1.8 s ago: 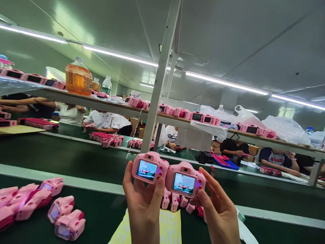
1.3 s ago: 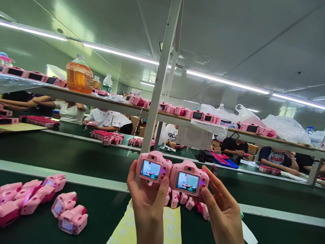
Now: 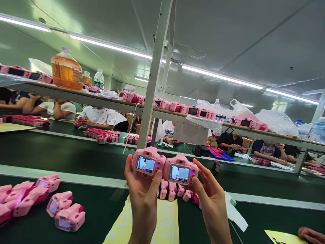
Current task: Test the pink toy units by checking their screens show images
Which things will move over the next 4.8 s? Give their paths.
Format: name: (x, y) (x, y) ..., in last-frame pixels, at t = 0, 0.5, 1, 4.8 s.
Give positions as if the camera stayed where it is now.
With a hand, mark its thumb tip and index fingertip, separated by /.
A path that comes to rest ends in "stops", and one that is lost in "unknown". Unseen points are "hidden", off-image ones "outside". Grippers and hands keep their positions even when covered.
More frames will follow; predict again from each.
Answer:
pink toy camera: (148, 162) (150, 169) (150, 169) outside
pink toy camera: (181, 171) (171, 172) (171, 172) outside
left hand: (157, 167)/(132, 154) (155, 168)/(145, 161) (157, 168)/(145, 161) unknown
right hand: (191, 176)/(192, 161) (177, 168)/(178, 166) (177, 168)/(177, 167) outside

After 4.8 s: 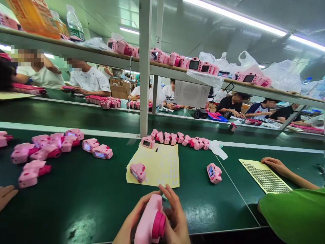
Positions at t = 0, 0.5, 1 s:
pink toy camera: (151, 220) (152, 210) (151, 212)
small teal block: hidden (167, 196) (161, 211)
right hand: (164, 210)/(166, 188) (169, 202)/(164, 198) (166, 217)/(157, 214)

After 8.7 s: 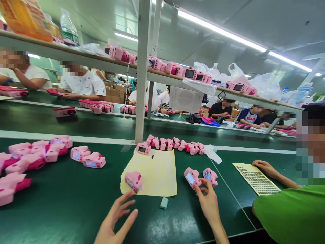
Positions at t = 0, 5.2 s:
pink toy camera: (133, 180) (139, 220)
pink toy camera: (192, 178) (206, 173)
right hand: (195, 183)/(197, 181) (151, 213)/(147, 210)

